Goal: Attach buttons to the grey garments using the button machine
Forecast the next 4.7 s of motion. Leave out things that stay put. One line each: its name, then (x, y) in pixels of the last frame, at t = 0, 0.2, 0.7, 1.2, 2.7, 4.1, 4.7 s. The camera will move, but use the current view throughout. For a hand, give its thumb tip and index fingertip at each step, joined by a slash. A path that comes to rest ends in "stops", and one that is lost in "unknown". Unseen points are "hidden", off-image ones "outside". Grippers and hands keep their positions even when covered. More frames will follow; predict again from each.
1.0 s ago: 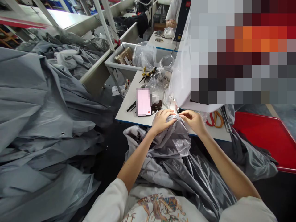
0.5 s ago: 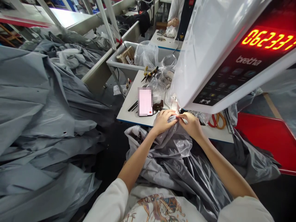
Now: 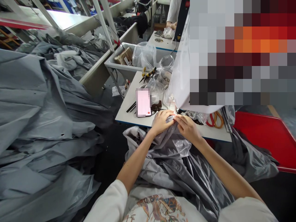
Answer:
grey garment: (170, 155) (170, 155) (168, 155) (168, 156) (168, 157) (170, 155) (170, 167)
left hand: (174, 120)/(175, 115) (174, 120)/(175, 115) (175, 121)/(175, 116) (176, 121)/(175, 116) (175, 121)/(174, 116) (169, 118)/(166, 122) (175, 144)/(169, 140)
right hand: (178, 123)/(171, 118) (179, 125)/(171, 117) (180, 117)/(180, 119) (180, 118)/(181, 120) (180, 118)/(181, 120) (183, 117)/(181, 120) (177, 143)/(179, 136)

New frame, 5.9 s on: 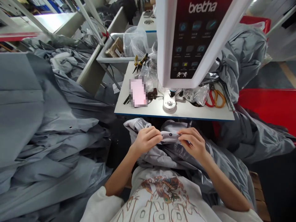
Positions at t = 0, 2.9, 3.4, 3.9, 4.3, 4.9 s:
grey garment: (171, 154) (167, 147) (166, 153) (167, 146) (168, 140) (166, 139)
left hand: (160, 137)/(161, 140) (145, 145)/(148, 140) (159, 136)/(158, 141) (163, 108)/(160, 115) (167, 104)/(158, 109) (166, 98)/(160, 105)
right hand: (181, 138)/(179, 140) (170, 100)/(170, 101) (165, 129)/(159, 125) (170, 113)/(170, 115) (176, 104)/(175, 109) (173, 98)/(173, 101)

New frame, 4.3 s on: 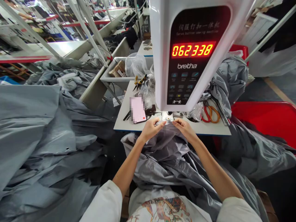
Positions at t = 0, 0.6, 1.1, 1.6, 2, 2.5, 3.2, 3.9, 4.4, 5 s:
left hand: (165, 122)/(157, 127) (164, 115)/(158, 121) (165, 117)/(161, 122) (167, 120)/(168, 117) stops
right hand: (173, 121)/(173, 126) (170, 115)/(171, 117) (171, 117)/(172, 119) (171, 118)/(172, 119) (173, 115)/(173, 117) (176, 120)/(174, 119) (196, 114)/(194, 115) (195, 113)/(191, 112) (196, 113)/(193, 111) (206, 112)/(203, 110)

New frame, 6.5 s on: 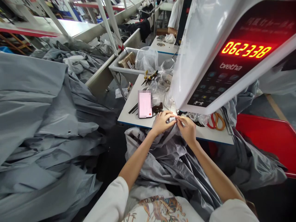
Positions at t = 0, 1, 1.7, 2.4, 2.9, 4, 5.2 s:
right hand: (179, 120)/(175, 118) (178, 125)/(172, 120) (184, 129)/(177, 120) (193, 115)/(190, 115) (192, 116)/(190, 116) (184, 118)/(182, 119) (175, 118)/(177, 120)

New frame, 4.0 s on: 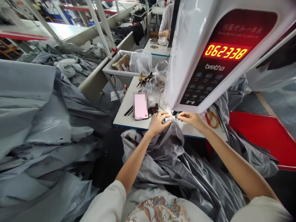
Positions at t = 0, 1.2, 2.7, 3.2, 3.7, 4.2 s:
right hand: (178, 117)/(177, 119) (170, 118)/(172, 119) (175, 117)/(175, 119) (175, 117)/(175, 119) (175, 117)/(175, 119) (179, 115)/(177, 118)

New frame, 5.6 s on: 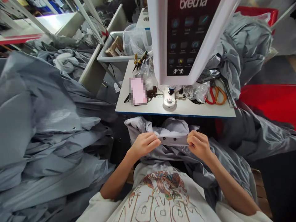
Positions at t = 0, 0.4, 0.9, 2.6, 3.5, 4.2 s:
grey garment: (172, 148) (172, 149) (170, 145) (181, 163) (182, 173) (172, 157)
left hand: (158, 141)/(157, 145) (158, 147)/(157, 152) (145, 147)/(142, 153) unknown
right hand: (191, 139)/(191, 147) (190, 144)/(189, 151) (194, 138)/(192, 137) (208, 194)/(205, 195) (216, 205)/(213, 201) (178, 144)/(168, 136)

